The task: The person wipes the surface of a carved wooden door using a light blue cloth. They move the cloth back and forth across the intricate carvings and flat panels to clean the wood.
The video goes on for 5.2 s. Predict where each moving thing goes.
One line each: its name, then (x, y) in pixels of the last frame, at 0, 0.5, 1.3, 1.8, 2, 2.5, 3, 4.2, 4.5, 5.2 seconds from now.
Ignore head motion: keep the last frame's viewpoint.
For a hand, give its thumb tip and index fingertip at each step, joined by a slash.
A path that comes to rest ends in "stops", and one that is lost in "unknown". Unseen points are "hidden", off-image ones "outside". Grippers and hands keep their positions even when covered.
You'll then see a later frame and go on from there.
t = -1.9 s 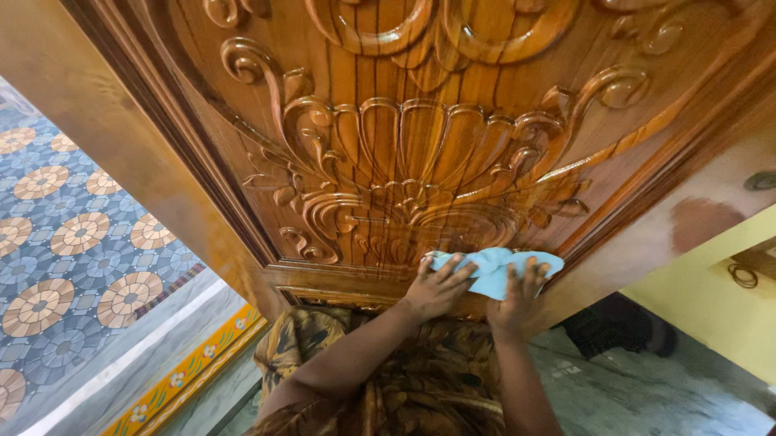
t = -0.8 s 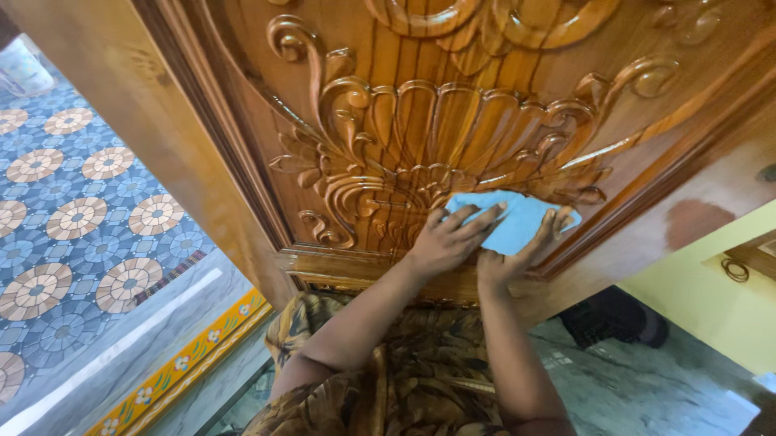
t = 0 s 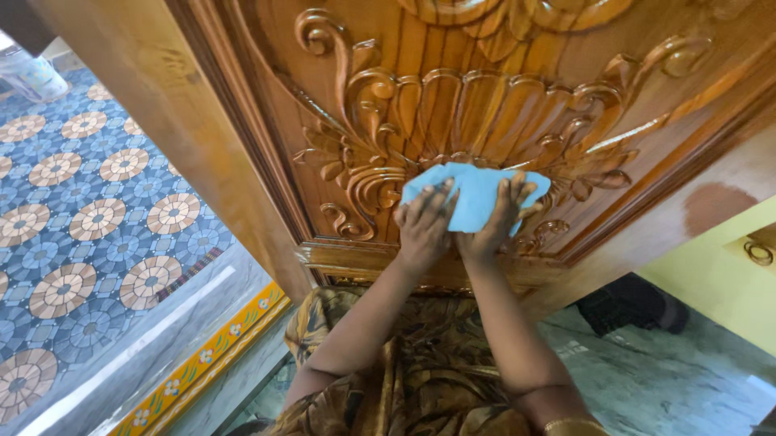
light blue cloth: (474, 196) (393, 206) (366, 206) (413, 214) (378, 190) (372, 221) (440, 180) (477, 209) (520, 238) (505, 198)
left hand: (445, 215)/(453, 195) (382, 230)/(376, 205) (356, 224)/(338, 204) (400, 233)/(396, 213) (364, 204)/(350, 182) (362, 238)/(346, 217) (407, 196)/(417, 170) (456, 234)/(462, 211) (490, 258)/(507, 238) (474, 221)/(487, 200)
right hand: (460, 205)/(505, 184) (393, 216)/(405, 191) (362, 223)/(356, 197) (409, 229)/(414, 206) (368, 203)/(370, 178) (380, 229)/(356, 216) (440, 193)/(455, 167) (483, 222)/(495, 201) (521, 257)/(540, 235) (498, 212)/(532, 192)

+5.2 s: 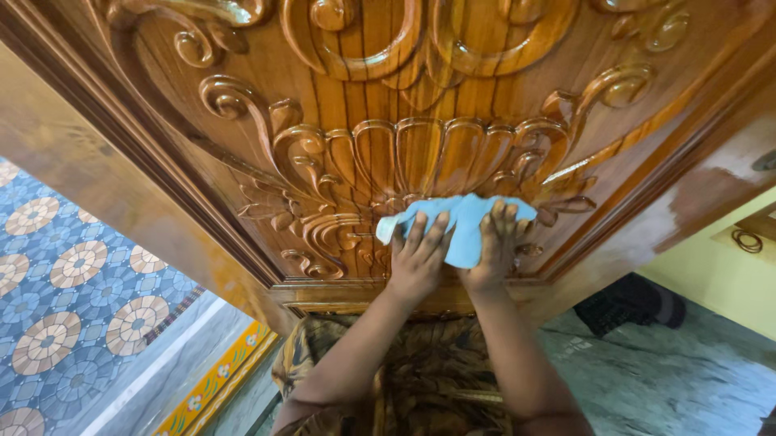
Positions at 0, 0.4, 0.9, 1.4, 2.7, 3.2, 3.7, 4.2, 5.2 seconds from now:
light blue cloth: (463, 225) (492, 233) (394, 244) (439, 249) (351, 230) (310, 260) (393, 240) (392, 261) (440, 265)
left hand: (437, 250)/(447, 227) (471, 262)/(485, 238) (394, 259)/(384, 243) (422, 274)/(437, 247) (337, 248)/(336, 223) (321, 265)/(288, 251) (380, 265)/(379, 239) (390, 275)/(376, 258) (430, 288)/(428, 266)
right hand: (457, 240)/(487, 218) (490, 243)/(531, 232) (389, 253)/(413, 227) (436, 260)/(472, 238) (357, 246)/(377, 215) (326, 269)/(305, 247) (389, 253)/(406, 238) (401, 269)/(394, 260) (449, 268)/(455, 259)

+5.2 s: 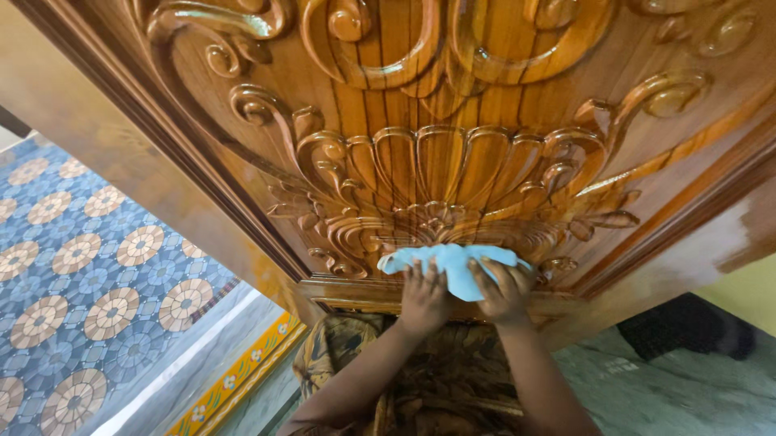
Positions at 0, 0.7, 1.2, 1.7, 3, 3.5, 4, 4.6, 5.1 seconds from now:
light blue cloth: (456, 265) (522, 226) (519, 246) (413, 244) (410, 256) (321, 237) (383, 255) (365, 249) (442, 234)
left hand: (446, 288)/(444, 265) (498, 245)/(514, 222) (497, 264)/(511, 247) (406, 255)/(401, 237) (402, 276)/(401, 256) (316, 240)/(296, 229) (381, 268)/(365, 250) (367, 264)/(349, 245) (417, 254)/(428, 230)
right hand: (465, 269)/(471, 261) (519, 237)/(549, 226) (509, 261)/(546, 242) (417, 258)/(427, 233) (412, 275)/(421, 251) (334, 251)/(312, 228) (395, 268)/(386, 247) (379, 258)/(356, 245) (455, 247)/(458, 225)

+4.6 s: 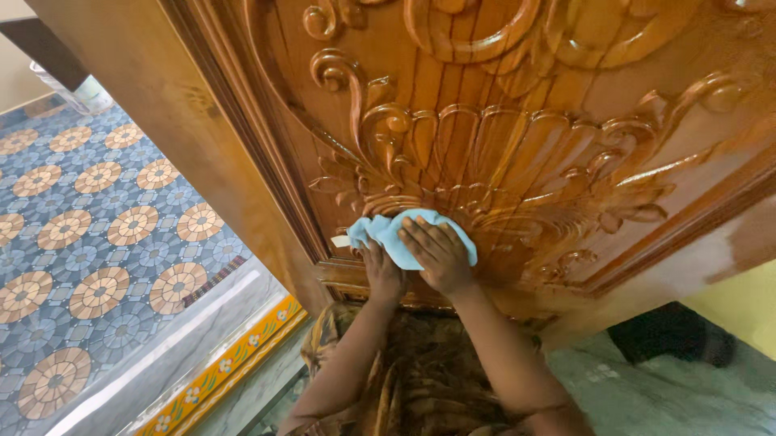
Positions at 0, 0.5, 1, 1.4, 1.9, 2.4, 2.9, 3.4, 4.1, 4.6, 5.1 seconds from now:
light blue cloth: (405, 236) (485, 228) (460, 243) (547, 240) (510, 244) (609, 233) (484, 245) (550, 224) (595, 223) (497, 249) (503, 199)
left hand: (401, 252)/(387, 231) (454, 247)/(468, 223) (446, 262)/(441, 245) (511, 258)/(533, 241) (487, 261)/(498, 243) (561, 249)/(589, 229) (460, 261)/(467, 242) (517, 239)/(540, 218) (423, 350)/(432, 322) (428, 357)/(427, 333) (416, 356)/(420, 331)
right hand: (422, 245)/(403, 230) (500, 241)/(505, 220) (471, 256)/(463, 241) (554, 256)/(575, 234) (523, 248)/(535, 239) (608, 241)/(649, 230) (490, 256)/(501, 237) (549, 243)/(591, 217) (576, 236)/(615, 220) (476, 257)/(487, 246) (468, 210)/(496, 193)

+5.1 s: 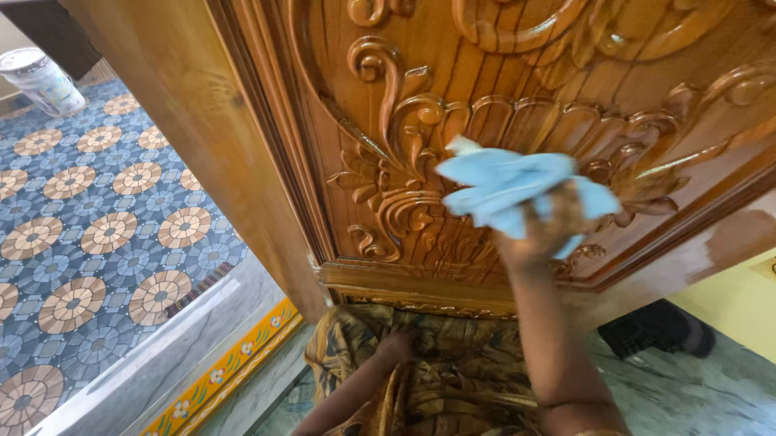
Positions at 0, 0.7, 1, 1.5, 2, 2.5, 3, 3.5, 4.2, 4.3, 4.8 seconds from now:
light blue cloth: (524, 194) (530, 210) (463, 229) (463, 188) (458, 237) (404, 233) (518, 198) (523, 245) (553, 241) (575, 243) (582, 219)
right hand: (487, 204)/(518, 187) (500, 213)/(521, 195) (445, 235)/(453, 227) (438, 196)/(451, 180) (436, 242)/(447, 229) (405, 238)/(397, 234) (490, 201)/(510, 194) (495, 247)/(514, 237) (528, 239)/(547, 235) (549, 239)/(571, 235) (546, 221)/(574, 211)

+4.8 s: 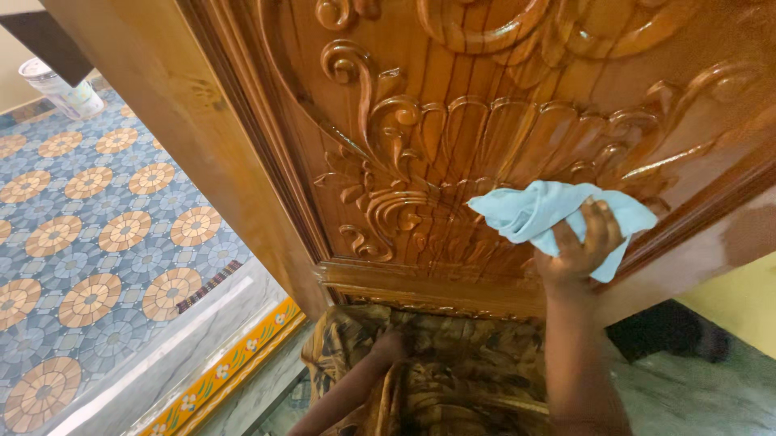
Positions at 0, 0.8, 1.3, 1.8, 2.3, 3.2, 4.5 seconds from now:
light blue cloth: (563, 218) (586, 214) (498, 210) (545, 223) (500, 223) (497, 228) (442, 210)
left hand: (421, 356)/(413, 331) (415, 351)/(421, 326) (412, 355)/(418, 330) (443, 335)/(449, 314) (541, 294)/(552, 247) (534, 286)/(537, 248) (486, 267)/(471, 219)
right hand: (528, 221)/(554, 210) (552, 212)/(578, 203) (469, 219)/(480, 200) (513, 226)/(538, 219) (482, 235)/(493, 215) (462, 248)/(476, 225) (427, 233)/(429, 200)

